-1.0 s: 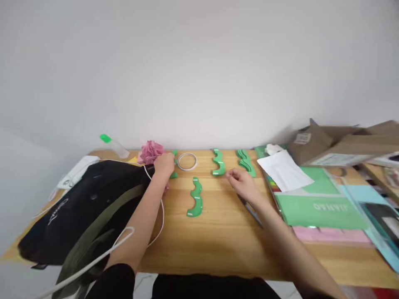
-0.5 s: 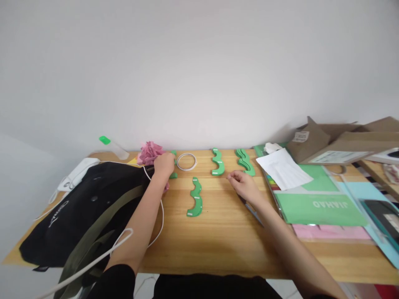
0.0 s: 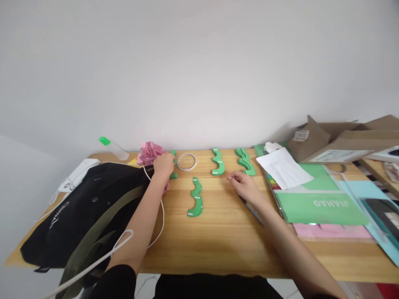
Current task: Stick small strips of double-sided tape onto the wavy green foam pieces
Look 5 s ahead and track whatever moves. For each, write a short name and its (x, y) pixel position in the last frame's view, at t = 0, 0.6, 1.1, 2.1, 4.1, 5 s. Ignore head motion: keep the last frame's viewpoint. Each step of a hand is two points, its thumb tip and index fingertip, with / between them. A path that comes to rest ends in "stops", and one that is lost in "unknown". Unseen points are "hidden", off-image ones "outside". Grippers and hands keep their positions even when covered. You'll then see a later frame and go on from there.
wavy green foam piece: hidden (172, 151) (213, 182) (215, 192) (217, 198) (220, 200)
wavy green foam piece: hidden (172, 149) (212, 177) (212, 181) hidden (182, 156)
right hand: (229, 178)/(229, 183) (230, 179)/(229, 183) (215, 179)/(211, 184) (215, 193)/(212, 188) (217, 200)/(221, 198) (231, 195)/(229, 199)

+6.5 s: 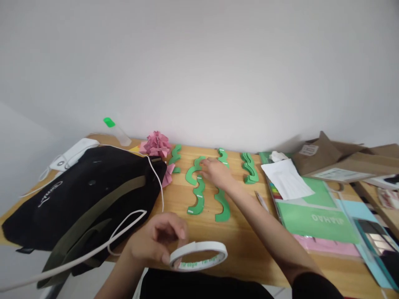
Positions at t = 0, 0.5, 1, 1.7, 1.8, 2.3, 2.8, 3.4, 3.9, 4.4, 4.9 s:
wavy green foam piece: (193, 170) (191, 169) (188, 160) stops
white double-sided tape roll: (199, 256) (176, 252) (178, 219) (219, 178) (225, 183) (236, 206) (226, 208) (232, 210) (239, 219) stops
blue-handled thread snips: (264, 216) (264, 216) (264, 216) (264, 216) (264, 216) (264, 216) (264, 216) (271, 208) (259, 204) stops
left hand: (170, 270)/(181, 238) (157, 263)/(171, 232) (169, 226)/(176, 206) (214, 187)/(209, 176) (220, 188)/(214, 177) (234, 198)/(231, 188) (228, 201)/(225, 197) (229, 208)/(229, 204) (236, 219)/(236, 214) (237, 222)/(239, 216) (235, 224)/(239, 218)
right hand: (203, 172)/(201, 167) (196, 167)/(192, 159) (194, 161)/(191, 159) (225, 173)/(218, 170) (227, 174)/(222, 174) (234, 174)/(229, 177) (255, 198)/(250, 191) (262, 214)/(253, 207) (256, 207)/(246, 222) (254, 205)/(251, 225) (253, 204)/(252, 225)

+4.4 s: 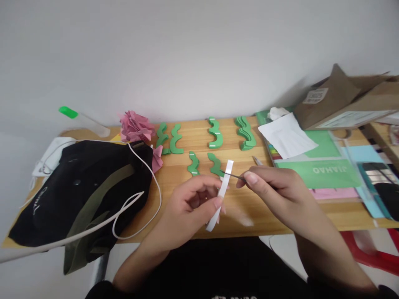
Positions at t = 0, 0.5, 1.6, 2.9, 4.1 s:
white double-sided tape roll: (217, 203) (217, 202) (214, 197) (206, 201) (211, 192)
blue-handled thread snips: (240, 178) (240, 177) (233, 184) (226, 198) (243, 173)
small white tape strip: hidden hidden hidden (210, 190) (193, 174)
left hand: (224, 199)/(227, 191) (224, 200)/(227, 193) (223, 196)/(232, 195) (218, 202)/(227, 201) (217, 190)/(218, 178)
right hand: (243, 176)/(244, 196) (242, 175)/(245, 195) (240, 185)/(234, 190) (232, 198)/(207, 183) (251, 173)/(245, 180)

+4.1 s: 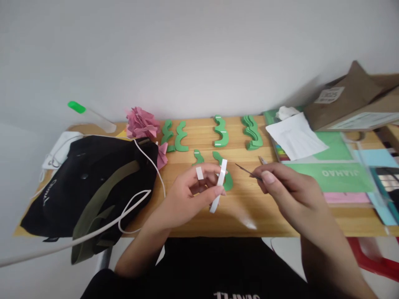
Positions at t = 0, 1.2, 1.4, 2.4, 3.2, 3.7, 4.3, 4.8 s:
white double-sided tape roll: (218, 191) (220, 195) (215, 187) (218, 193) (216, 193) (221, 197) (220, 195) (217, 203)
blue-handled thread snips: (251, 174) (256, 161) (246, 171) (240, 175) (240, 174) (241, 174) (233, 190) (233, 194)
small white tape strip: (199, 173) (200, 174) (192, 170) (196, 175) (196, 175) (206, 180) (204, 177) (207, 181)
small white tape strip: hidden hidden hidden hidden (223, 162) (220, 167) (215, 175) (216, 180)
left hand: (225, 190)/(225, 177) (226, 186)/(226, 179) (222, 180)/(219, 174) (225, 186)/(224, 180) (224, 187)/(223, 181) (229, 191)/(229, 185) (224, 187)/(227, 179) (217, 194)/(232, 190)
right hand: (259, 174)/(252, 180) (244, 161)/(239, 151) (255, 166)/(238, 175) (244, 172)/(245, 192) (242, 171)/(244, 191) (246, 174)/(241, 186) (238, 190)/(235, 191) (242, 192)/(216, 173)

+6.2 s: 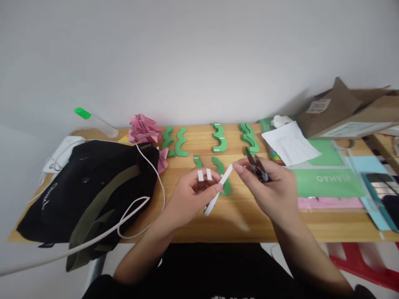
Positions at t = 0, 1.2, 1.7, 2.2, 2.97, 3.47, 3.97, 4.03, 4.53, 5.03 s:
blue-handled thread snips: (256, 166) (235, 176) (234, 176) (233, 175) (240, 171) (223, 198) (221, 200) (220, 200) (220, 201) (251, 179)
small white tape strip: (200, 175) (194, 173) (193, 174) (193, 173) (194, 175) (207, 187) (206, 187) (206, 189) (207, 192) (193, 181)
small white tape strip: (209, 174) (203, 172) (203, 171) (202, 171) (204, 173) (217, 185) (216, 186) (216, 188) (216, 192) (204, 177)
small white tape strip: hidden hidden hidden (220, 164) (230, 158) (224, 184) (223, 188) (223, 188) (223, 192) (213, 176)
left hand: (225, 186)/(221, 181) (221, 183)/(216, 181) (220, 182)/(216, 181) (220, 182)/(218, 180) (220, 185)/(218, 183) (232, 196)/(231, 204) (227, 199)/(230, 205) (227, 199)/(228, 205) (225, 199)/(230, 202) (226, 190)/(227, 187)
right hand: (237, 165)/(235, 163) (235, 170)/(237, 191) (235, 171)/(238, 192) (234, 170)/(236, 189) (241, 166)/(243, 185) (227, 196)/(236, 211) (226, 196)/(211, 182) (226, 197)/(207, 182) (226, 199)/(204, 188) (259, 170)/(232, 166)

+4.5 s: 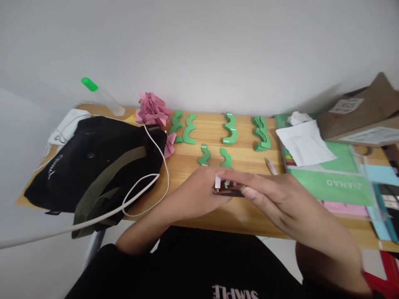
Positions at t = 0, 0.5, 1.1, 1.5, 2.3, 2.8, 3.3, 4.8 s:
white double-sided tape roll: (225, 188) (229, 186) (231, 185) (230, 183) (230, 182) (230, 183) (230, 183) (237, 189)
blue-handled thread snips: (233, 192) (269, 174) (274, 159) (271, 157) (250, 169) (250, 169) (250, 170) (256, 167)
small white tape strip: (218, 181) (205, 168) (202, 165) (200, 165) (195, 161) (195, 162) (195, 162) (203, 162)
small white tape strip: (227, 183) (217, 166) (214, 163) (213, 163) (208, 158) (208, 160) (209, 160) (216, 161)
small white tape strip: (235, 184) (226, 166) (224, 162) (222, 163) (218, 159) (219, 160) (219, 161) (227, 162)
left hand: (236, 191)/(241, 194) (240, 182)/(240, 179) (241, 185)/(236, 169) (242, 178)/(235, 176) (241, 176)/(233, 173) (241, 179)/(234, 175) (240, 179)/(234, 174) (250, 185)/(243, 180)
right hand: (241, 190)/(216, 177) (283, 164)/(247, 158) (247, 164)/(247, 169) (253, 157)/(247, 159) (253, 165)/(245, 183) (254, 164)/(246, 183) (253, 166)/(247, 185) (262, 165)/(256, 185)

